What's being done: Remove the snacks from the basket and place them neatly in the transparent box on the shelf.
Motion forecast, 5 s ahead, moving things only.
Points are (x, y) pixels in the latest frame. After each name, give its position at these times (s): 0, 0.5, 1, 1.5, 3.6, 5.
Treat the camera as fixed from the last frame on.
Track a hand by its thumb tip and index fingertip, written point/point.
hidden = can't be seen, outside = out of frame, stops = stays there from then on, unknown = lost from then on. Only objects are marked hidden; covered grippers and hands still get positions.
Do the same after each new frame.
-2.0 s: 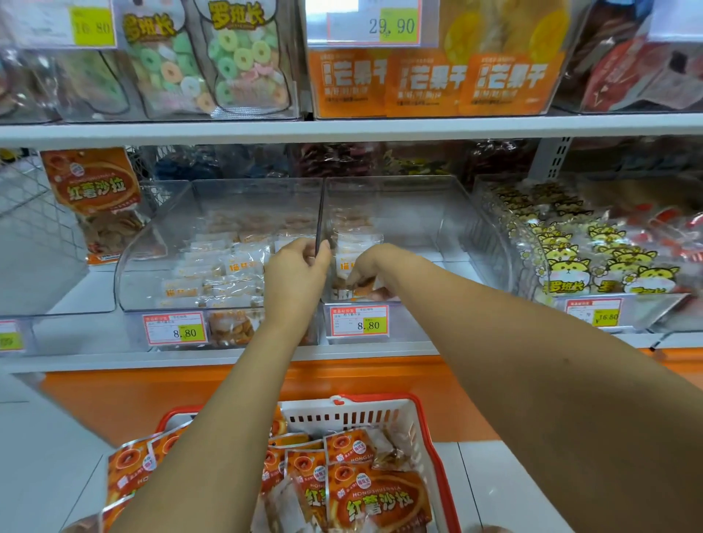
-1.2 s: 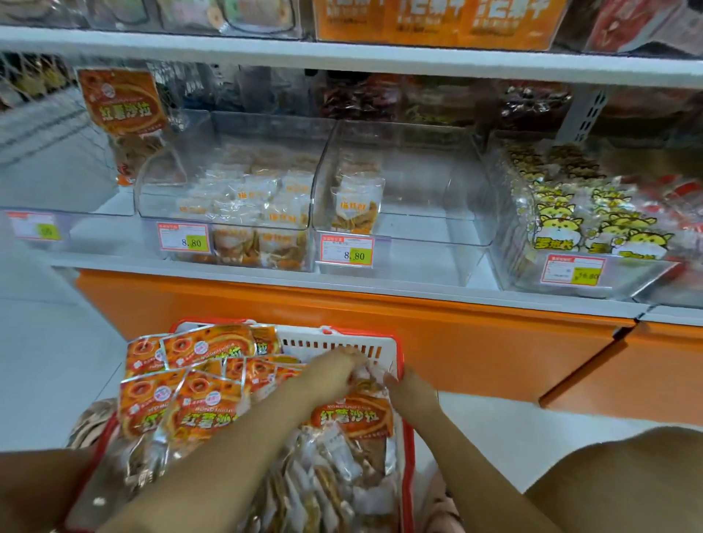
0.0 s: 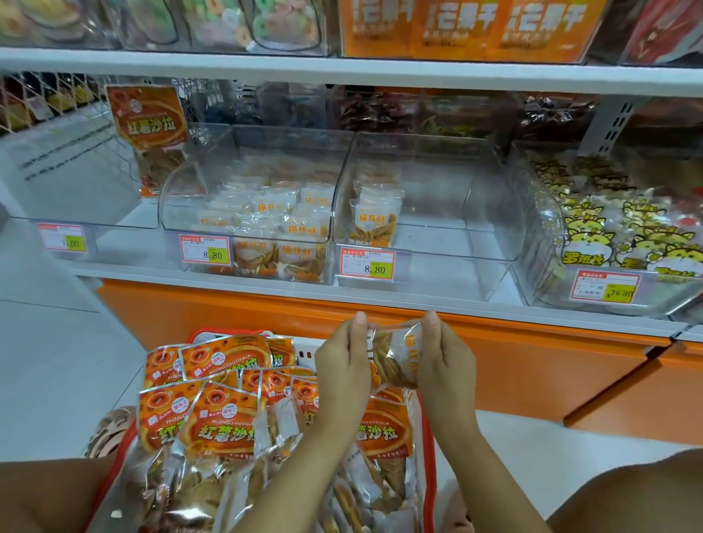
small clear snack packet: (395, 355) (389, 319) (409, 180) (367, 228) (375, 229) hidden
small clear snack packet: hidden hidden hidden hidden (359, 369) (373, 234)
left hand: (361, 315)/(380, 343) (344, 270)/(338, 321) (308, 191)/(315, 199) (337, 219)/(330, 206) (330, 310)/(370, 341) (332, 231)/(339, 212)
right hand: (430, 312)/(422, 355) (434, 279)/(417, 323) (408, 194)/(416, 189) (368, 236)/(386, 226) (386, 322)/(387, 353) (376, 241)/(393, 238)

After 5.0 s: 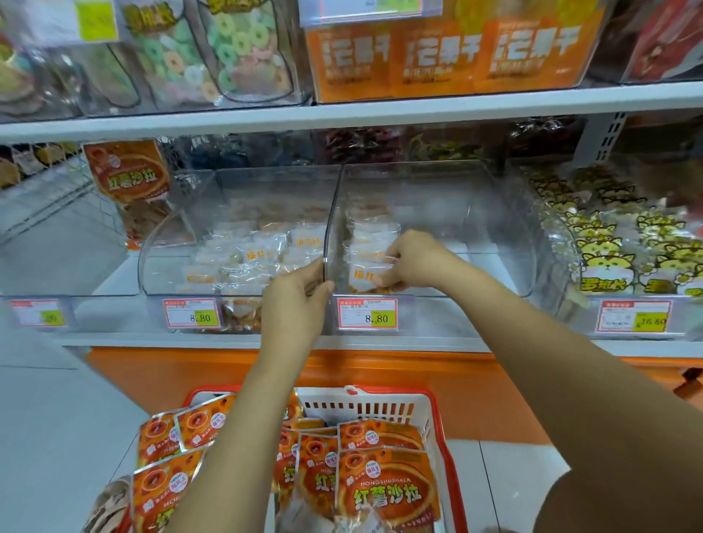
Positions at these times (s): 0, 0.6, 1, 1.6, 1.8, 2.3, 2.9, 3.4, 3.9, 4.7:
small clear snack packet: hidden hidden hidden (373, 493) (381, 435) (393, 386) (383, 356) (382, 266) (368, 286) (366, 286)
left hand: (326, 280)/(332, 257) (324, 279)/(320, 254) (375, 424)/(377, 434) (354, 454)/(363, 466) (357, 415)/(371, 421) (334, 355)/(355, 361) (367, 284)/(337, 312) (405, 194)/(377, 223) (334, 280)/(331, 269) (331, 282)/(338, 265)
right hand: (374, 282)/(392, 277) (380, 255)/(406, 268) (427, 409)/(440, 425) (423, 453)/(424, 453) (404, 398)/(387, 442) (412, 353)/(405, 361) (416, 319)/(433, 317) (388, 277)/(398, 265) (381, 296)/(395, 303) (354, 286)/(383, 300)

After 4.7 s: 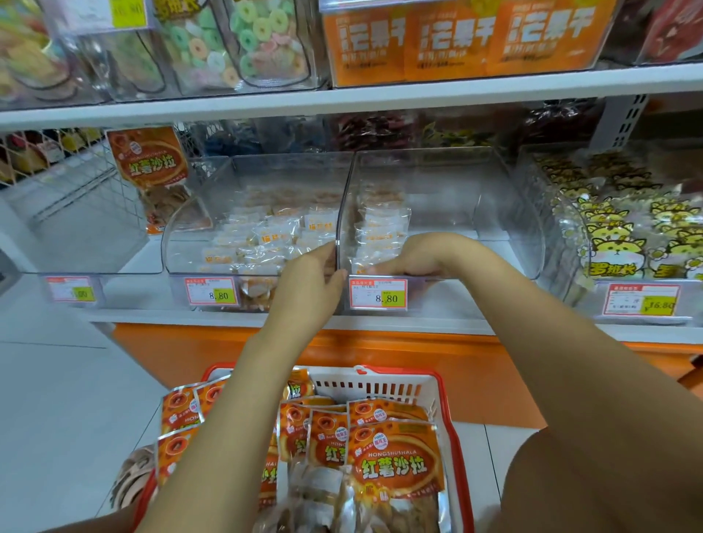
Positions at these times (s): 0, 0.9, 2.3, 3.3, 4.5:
small clear snack packet: hidden hidden (368, 269) (426, 202) (424, 205)
left hand: (343, 265)/(350, 249) (347, 480)/(327, 490) (307, 257)/(327, 301) (347, 217)/(355, 205) (346, 227)/(340, 208)
right hand: (365, 270)/(393, 284) (427, 462)/(434, 469) (383, 281)/(366, 291) (427, 203)/(435, 201) (410, 186)/(410, 200)

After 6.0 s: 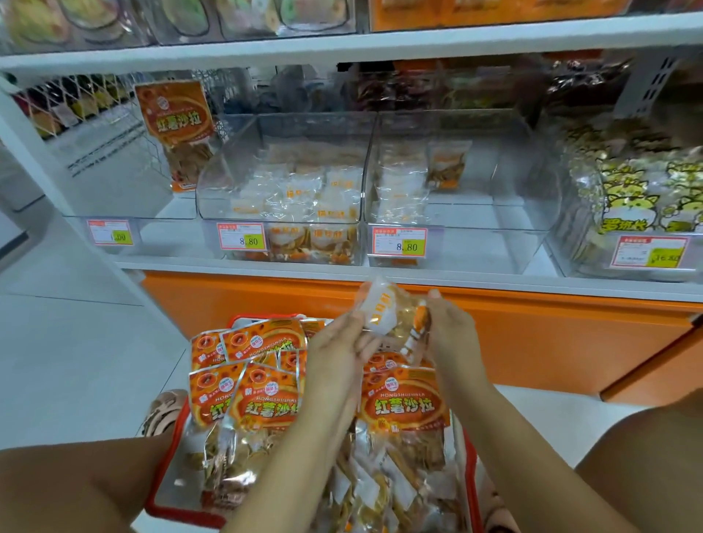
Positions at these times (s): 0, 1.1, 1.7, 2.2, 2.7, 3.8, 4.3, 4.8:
small clear snack packet: (393, 319) (465, 173) (447, 177) (444, 171) (444, 171) (444, 171) (444, 171) hidden
small clear snack packet: hidden hidden hidden hidden hidden (348, 381) (408, 329) (437, 184)
left hand: (361, 309)/(373, 293) (378, 178)/(382, 182) (375, 173)/(387, 160) (383, 172)/(379, 161) (318, 331)/(314, 346) (348, 365)/(357, 381) (381, 331)/(403, 343) (407, 199)/(418, 188)
right hand: (432, 290)/(406, 319) (459, 164)/(474, 176) (442, 181)/(456, 183) (466, 153)/(469, 167) (444, 324)/(461, 338) (366, 334)/(357, 327) (409, 263)/(424, 300) (445, 192)/(437, 211)

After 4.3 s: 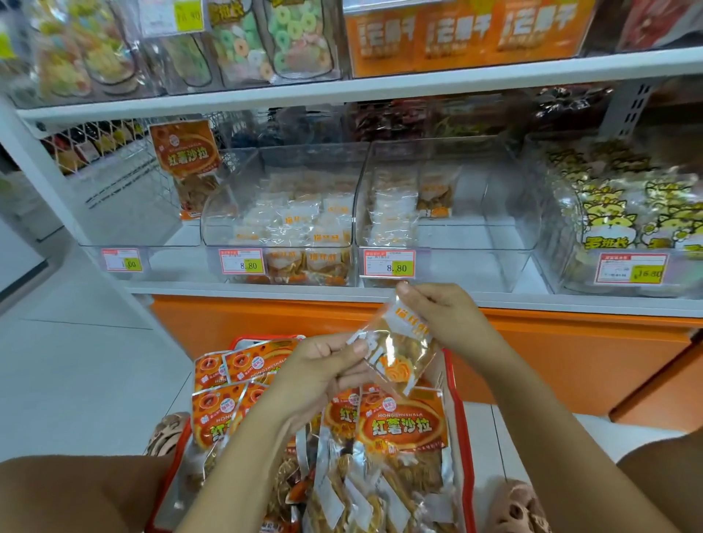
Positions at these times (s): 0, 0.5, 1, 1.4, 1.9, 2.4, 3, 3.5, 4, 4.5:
small clear snack packet: (395, 346) (419, 208) (443, 201) (435, 198) stops
small clear snack packet: hidden hidden hidden hidden hidden hidden (386, 470) (413, 328) (428, 301) (423, 278)
left hand: (369, 348)/(388, 359) (391, 223)/(402, 213) (364, 203)/(367, 178) (363, 203)/(362, 177) (365, 200)/(362, 178) (372, 384)/(355, 395) (384, 460)/(384, 445) (405, 355)/(401, 343) (397, 275)/(405, 308) (417, 233)/(403, 243)
right hand: (396, 283)/(413, 318) (426, 215)/(421, 233) (447, 202)/(462, 207) (436, 201)/(442, 209) (453, 173)/(461, 185) (439, 355)/(463, 364) (438, 416)/(444, 407) (422, 296)/(405, 311) (469, 264)/(441, 297) (435, 255)/(435, 243)

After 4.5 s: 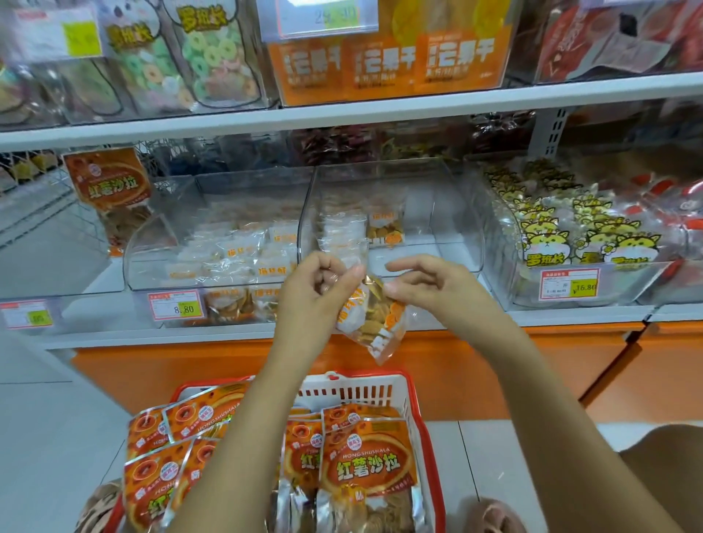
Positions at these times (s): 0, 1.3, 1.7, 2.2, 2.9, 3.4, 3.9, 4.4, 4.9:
small clear snack packet: (371, 313) (388, 230) (387, 228) (387, 228) (387, 228) (387, 228) (387, 228) hidden hidden
small clear snack packet: hidden hidden hidden hidden outside (309, 429) (325, 377) (403, 211) (390, 232)
left hand: (361, 265)/(348, 276) (306, 236)/(309, 216) (306, 235)/(306, 217) (282, 412)/(287, 434) (294, 502)/(286, 530) (286, 410)/(292, 414) (295, 326)/(319, 338) (307, 242)/(306, 247) (305, 244)/(306, 237)
right hand: (381, 288)/(381, 274) (392, 231)/(393, 227) (398, 193)/(409, 219) (407, 399)/(424, 415) (384, 421)/(394, 430) (315, 383)/(314, 398) (325, 365)/(333, 373) (401, 216)/(419, 226) (402, 239)/(405, 232)

